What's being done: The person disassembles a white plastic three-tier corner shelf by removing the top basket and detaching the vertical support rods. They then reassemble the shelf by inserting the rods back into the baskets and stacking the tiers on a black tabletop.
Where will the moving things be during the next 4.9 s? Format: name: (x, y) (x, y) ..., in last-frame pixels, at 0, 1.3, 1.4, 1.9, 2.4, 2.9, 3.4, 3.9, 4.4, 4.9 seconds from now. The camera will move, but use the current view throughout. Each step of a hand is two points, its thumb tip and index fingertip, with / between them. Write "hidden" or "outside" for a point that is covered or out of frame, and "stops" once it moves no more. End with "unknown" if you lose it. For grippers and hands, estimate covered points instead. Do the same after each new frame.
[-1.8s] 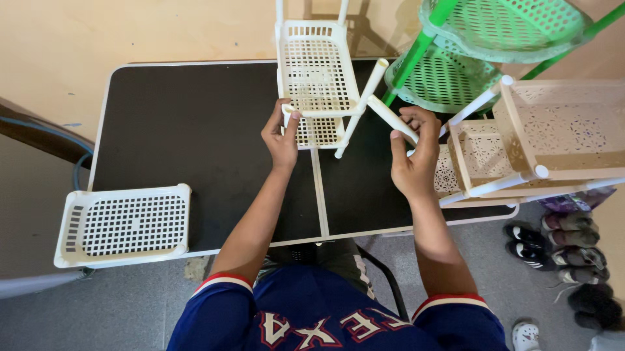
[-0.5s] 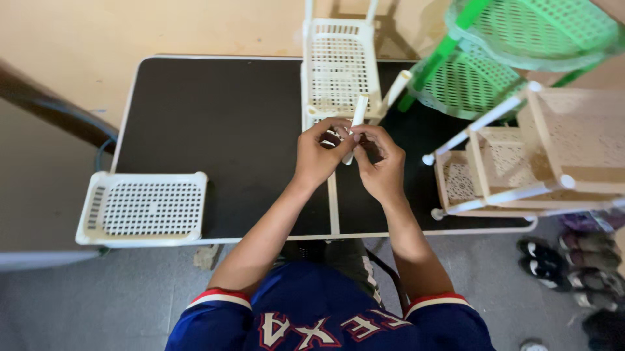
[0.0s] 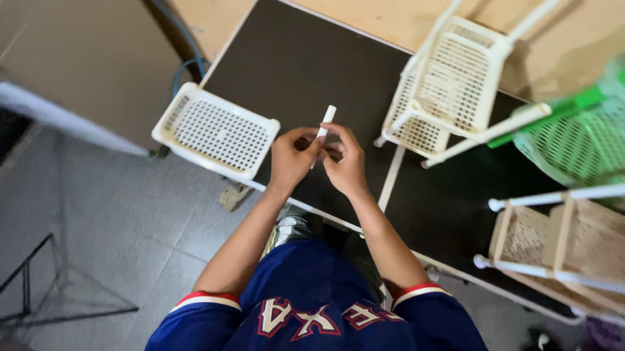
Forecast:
white plastic two-tier basket shelf: (451, 90) (451, 90) (451, 90) (451, 90) (451, 90) (451, 90) (451, 90) (451, 90) (411, 94) (401, 88)
white plastic support rod: (323, 132) (258, 158) (258, 157) (257, 155) (271, 166) stops
white plastic support rod: (516, 122) (516, 122) (516, 122) (516, 122) (516, 122) (516, 122) (516, 122) (492, 131) (436, 120) (444, 157)
white plastic support rod: (532, 18) (532, 18) (532, 18) (532, 18) (532, 18) (532, 18) (532, 18) (532, 18) (532, 18) (478, 81)
white plastic support rod: (444, 18) (444, 18) (444, 18) (444, 18) (444, 18) (444, 18) (444, 18) (444, 18) (444, 18) (518, 91)
left hand: (319, 139)/(319, 134) (255, 177)/(252, 176) (256, 175)/(252, 176) (262, 171)/(257, 173) (263, 122)/(238, 93) (306, 106)/(287, 70) (428, 125)/(428, 86) (431, 153)/(450, 121) (444, 161)/(423, 114) (428, 163)/(450, 129)
right hand: (320, 150)/(324, 126) (262, 160)/(265, 150) (263, 160)/(265, 150) (269, 158)/(272, 149) (280, 136)/(279, 102) (329, 120)/(339, 82) (464, 133)/(487, 103) (526, 142)/(532, 118) (471, 127)/(480, 115) (483, 170)/(478, 142)

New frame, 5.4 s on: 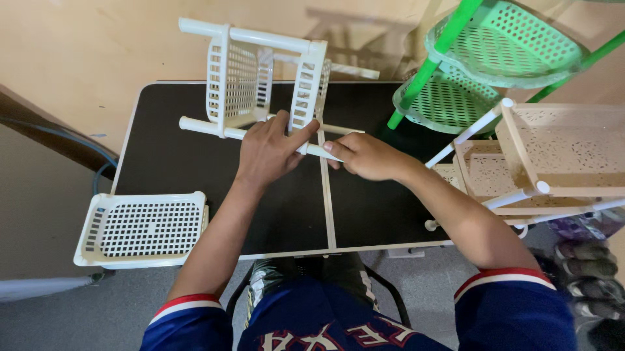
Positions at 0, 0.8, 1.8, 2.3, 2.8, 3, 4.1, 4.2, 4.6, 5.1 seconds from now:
white plastic two-tier basket shelf: (266, 86) (272, 106) (264, 94) (275, 98) (291, 116) (302, 116) (316, 114) stops
white plastic support rod: (332, 154) (347, 142) (344, 139) (343, 137) (373, 112) (387, 111) (389, 123) (386, 125) (366, 138) (372, 128)
white plastic support rod: (342, 130) (355, 168) (360, 160) (362, 155) (384, 165) (396, 141) (381, 99) stops
white plastic support rod: (353, 71) (363, 110) (358, 85) (374, 93) (387, 102) (392, 77) (369, 48) stops
left hand: (302, 149)/(316, 123) (309, 152)/(317, 114) (306, 148)/(311, 107) (309, 149)/(310, 108) (293, 134)/(289, 100) (286, 128)/(274, 104) (286, 123)/(268, 104) (286, 122)/(268, 102) (298, 127)/(270, 104) (360, 153)/(357, 141)
right hand: (325, 144)/(336, 168) (337, 143)/(352, 126) (348, 145)/(348, 131) (361, 133)/(344, 125) (397, 111)/(386, 111) (397, 117)/(404, 105) (393, 129)/(387, 123) (391, 129)/(382, 122) (366, 142)/(369, 126) (365, 137)/(364, 127)

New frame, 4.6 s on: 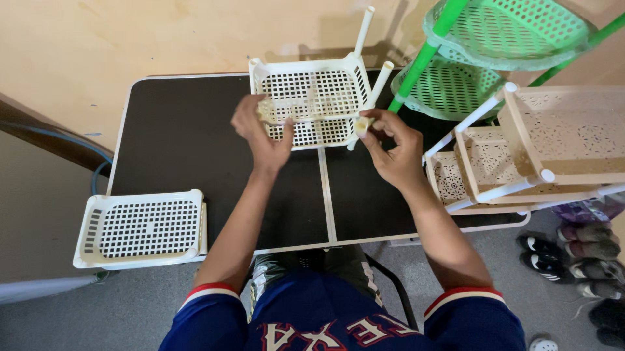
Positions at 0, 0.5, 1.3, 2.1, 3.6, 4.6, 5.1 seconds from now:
white plastic support rod: (362, 128) (368, 117) (219, 142) (185, 218) (185, 224) (193, 233) (193, 233)
left hand: (291, 119)/(261, 95) (356, 144)/(353, 132) (230, 168)/(223, 157) (200, 233)/(191, 226) (196, 243)/(194, 244) (152, 210)/(124, 191) (183, 175)/(164, 152)
right hand: (362, 132)/(365, 116) (361, 127)/(360, 117) (228, 150)/(223, 140) (200, 225)/(186, 219) (202, 230)/(190, 220) (182, 203)/(165, 182) (214, 171)/(201, 144)

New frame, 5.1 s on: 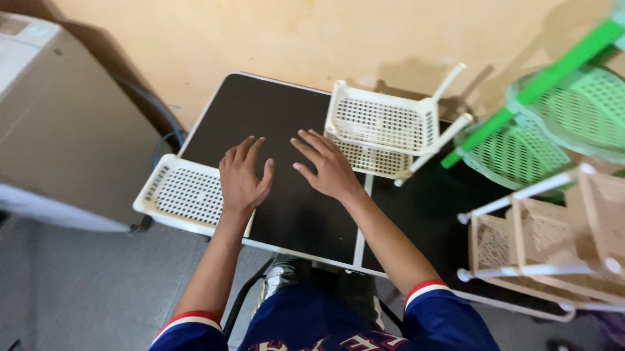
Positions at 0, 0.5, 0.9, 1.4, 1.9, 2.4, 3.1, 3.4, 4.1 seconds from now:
white plastic two-tier basket shelf: (381, 130) (381, 130) (381, 130) (368, 131) (363, 138) (373, 98) (355, 154) (356, 169) (365, 192)
white plastic support rod: (451, 133) (451, 133) (451, 133) (428, 138) (415, 159) (403, 188) (417, 181) (422, 183) (451, 181)
white plastic support rod: (449, 82) (449, 82) (449, 82) (467, 107) (436, 195) (398, 201) (409, 243) (411, 261) (421, 272)
left hand: (270, 161)/(261, 138) (361, 161)/(357, 146) (382, 176)/(374, 164) (388, 172)/(360, 129) (393, 178)/(385, 153) (379, 182)/(389, 161) (388, 186)/(387, 158) (392, 194)/(393, 163) (392, 185)/(391, 163)
right hand: (294, 166)/(291, 140) (421, 143)/(424, 126) (460, 127)/(479, 105) (434, 130)/(443, 118) (424, 152)/(424, 145) (400, 179)/(389, 200) (405, 185)/(431, 175) (423, 180)/(439, 172) (452, 178)/(459, 172)

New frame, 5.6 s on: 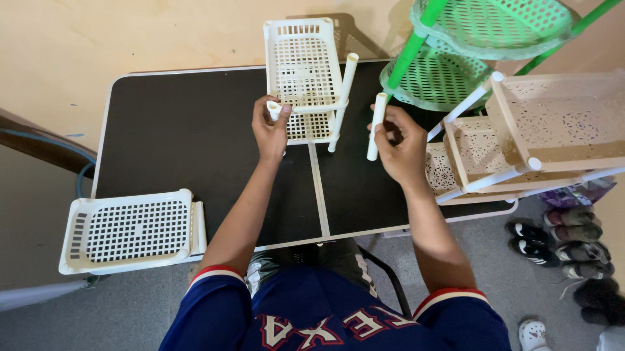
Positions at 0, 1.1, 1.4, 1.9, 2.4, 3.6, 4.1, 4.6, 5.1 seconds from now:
white plastic support rod: (376, 127) (351, 118) (317, 120) (111, 202) (141, 232) (144, 229) (146, 229) (150, 224) (150, 225)
left hand: (289, 107)/(278, 101) (352, 146)/(350, 112) (333, 147)/(330, 112) (223, 189)/(206, 164) (203, 230)/(201, 226) (203, 232)/(196, 235) (204, 232)/(194, 229) (200, 233)/(192, 230) (197, 225)/(189, 225)
right hand: (376, 124)/(374, 107) (352, 128)/(349, 113) (333, 128)/(330, 113) (218, 173)/(214, 143) (204, 211)/(200, 197) (200, 221)/(194, 210) (202, 222)/(196, 211) stops

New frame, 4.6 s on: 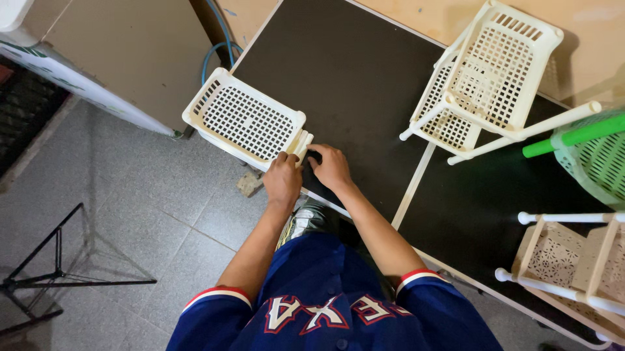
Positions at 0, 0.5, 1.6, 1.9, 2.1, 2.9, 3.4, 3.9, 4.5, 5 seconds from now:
white plastic two-tier basket shelf: (486, 82) (486, 82) (486, 82) (481, 79) (473, 85) (453, 64) (454, 54) (460, 76) (450, 107) (460, 101)
white plastic support rod: (304, 149) (312, 153) (380, 208) (380, 208) (380, 208) (380, 208) hidden hidden hidden hidden
white plastic support rod: (561, 120) (561, 120) (561, 120) (548, 118) (552, 104) (525, 183) (496, 180) (531, 196) (550, 203) (555, 197)
left hand: (301, 167)/(297, 161) (306, 161)/(299, 156) (461, 164)/(457, 153) (475, 168)/(464, 123) (494, 171)/(489, 108) (473, 166)/(531, 136) (471, 169)/(534, 145) (490, 192)/(565, 149) (496, 208)/(579, 156) (493, 198)/(574, 149)
right hand: (309, 159)/(308, 145) (313, 159)/(312, 146) (545, 144)/(576, 139) (561, 113)/(563, 113) (570, 96)/(566, 99) (571, 173)/(525, 172) (516, 180)/(501, 205) (538, 212)/(581, 225) outside/(621, 204) (622, 221)/(614, 198)

